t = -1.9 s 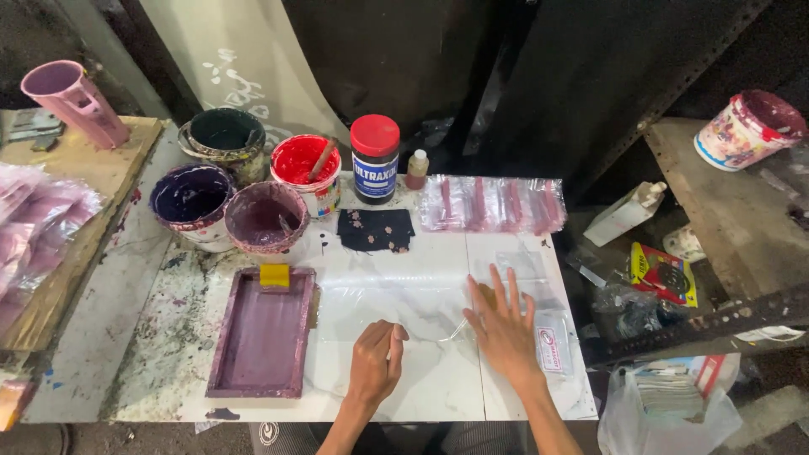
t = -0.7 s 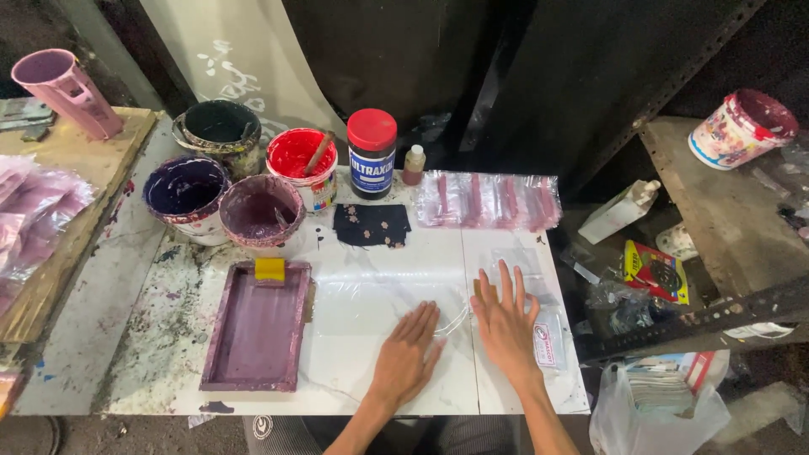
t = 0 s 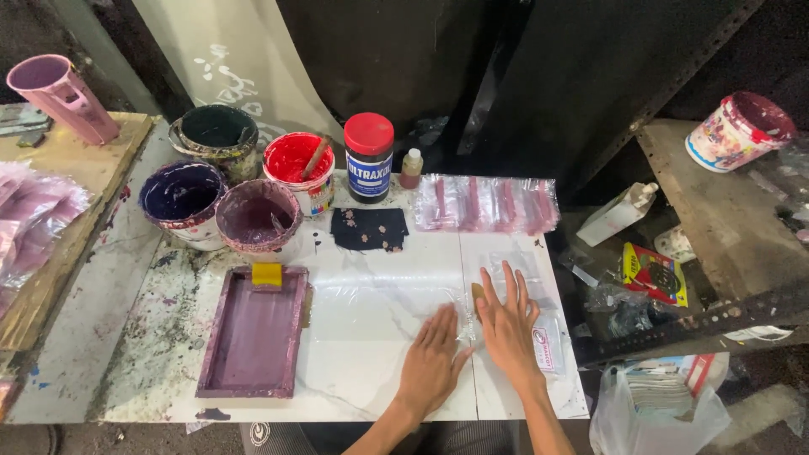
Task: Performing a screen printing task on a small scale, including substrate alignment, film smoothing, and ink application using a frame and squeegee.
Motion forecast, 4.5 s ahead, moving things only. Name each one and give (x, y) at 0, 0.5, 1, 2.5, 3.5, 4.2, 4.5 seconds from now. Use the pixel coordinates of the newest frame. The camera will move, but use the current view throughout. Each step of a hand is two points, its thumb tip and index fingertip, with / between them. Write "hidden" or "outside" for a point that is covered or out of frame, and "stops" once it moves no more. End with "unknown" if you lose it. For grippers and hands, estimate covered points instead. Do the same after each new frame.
purple screen printing frame: (253, 332) (253, 332) (253, 332) (253, 332) (253, 332) (256, 333) (284, 337)
left hand: (473, 350)/(456, 311) (458, 348)/(459, 336) (433, 320)/(435, 308) (354, 309)/(327, 283) (274, 307)/(280, 308) (219, 316)/(229, 316) (240, 320)/(248, 316)
right hand: (482, 300)/(481, 270) (455, 320)/(443, 293) (456, 315)/(454, 281) (427, 316)/(421, 284) (366, 333)/(357, 305) (294, 353)/(294, 338) (326, 358)/(316, 347)

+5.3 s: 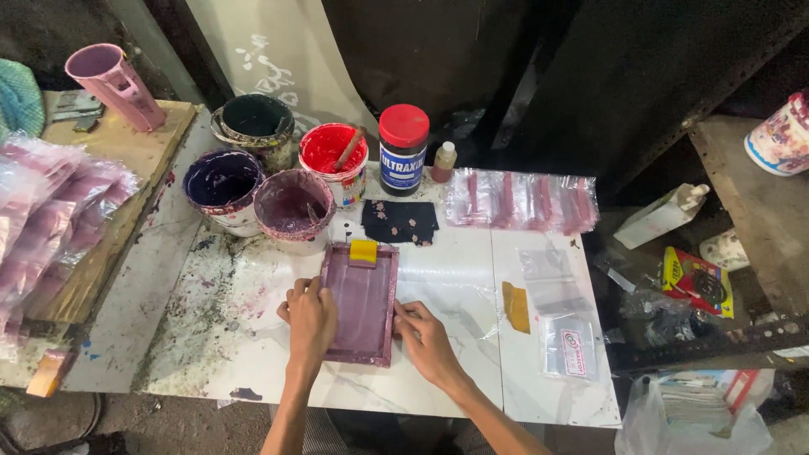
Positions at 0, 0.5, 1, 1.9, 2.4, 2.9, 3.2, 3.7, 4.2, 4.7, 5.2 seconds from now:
small yellow squeegee: (363, 253) (363, 253) (363, 253) (363, 253) (363, 253) (362, 252) (360, 250) (358, 261) (346, 334) (361, 273) (357, 276)
left hand: (321, 293)/(324, 280) (312, 294)/(319, 280) (308, 302)/(315, 288) (333, 303)/(319, 277) (341, 374)/(321, 281) (334, 367)/(326, 286) (330, 366)/(323, 286) (334, 369)/(324, 292) stops
right hand: (396, 320)/(389, 304) (401, 316)/(395, 299) (393, 314)/(391, 290) (394, 310)/(392, 289) (398, 277)/(397, 258) (364, 246)/(366, 233) (363, 251)/(366, 241) (361, 264)/(359, 260) (355, 346)/(354, 340) (364, 278)/(369, 281) (361, 286)/(367, 290)

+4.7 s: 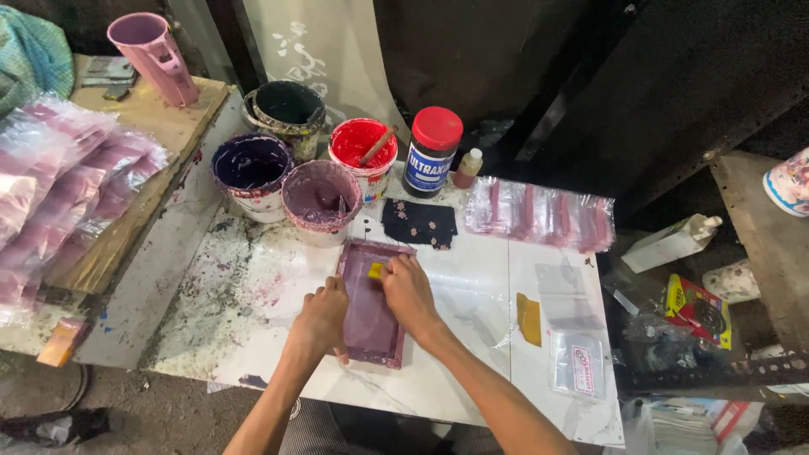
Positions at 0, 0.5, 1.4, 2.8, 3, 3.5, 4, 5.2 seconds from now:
small yellow squeegee: (378, 270) (374, 273) (367, 262) (382, 261) (376, 284) (372, 270) (364, 314) (362, 322)
right hand: (381, 276)/(384, 279) (378, 284)/(383, 288) (374, 264)/(373, 266) (387, 264)/(388, 267) (383, 292)/(383, 293) (377, 272)/(376, 274) (373, 321)/(372, 328) (369, 328)/(370, 332)

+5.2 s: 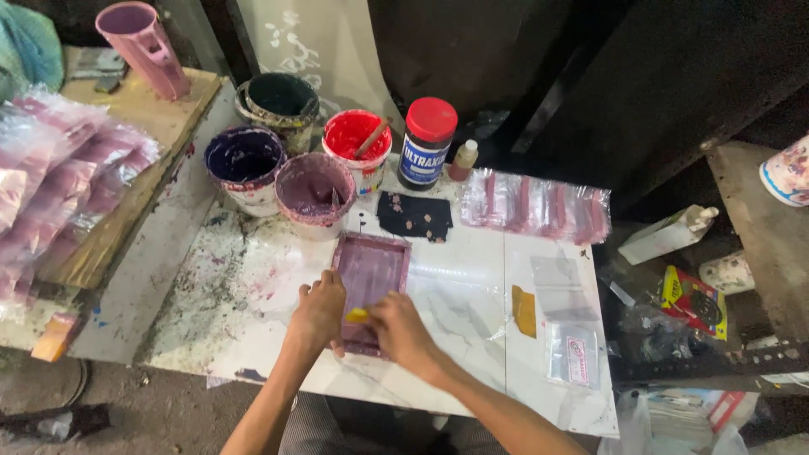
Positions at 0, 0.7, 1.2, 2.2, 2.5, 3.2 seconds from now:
small yellow squeegee: (358, 316) (364, 283) (366, 258) (369, 247) stops
left hand: (340, 360)/(334, 283) (341, 359)/(335, 282) (340, 357)/(335, 280) (338, 356)/(334, 283) (341, 359)/(334, 284) (340, 285)/(324, 276)
right hand: (365, 322)/(365, 326) (364, 294)/(365, 297) (370, 261)/(369, 264) (370, 248)/(370, 246) (375, 247)/(373, 239) (417, 294)/(411, 291)

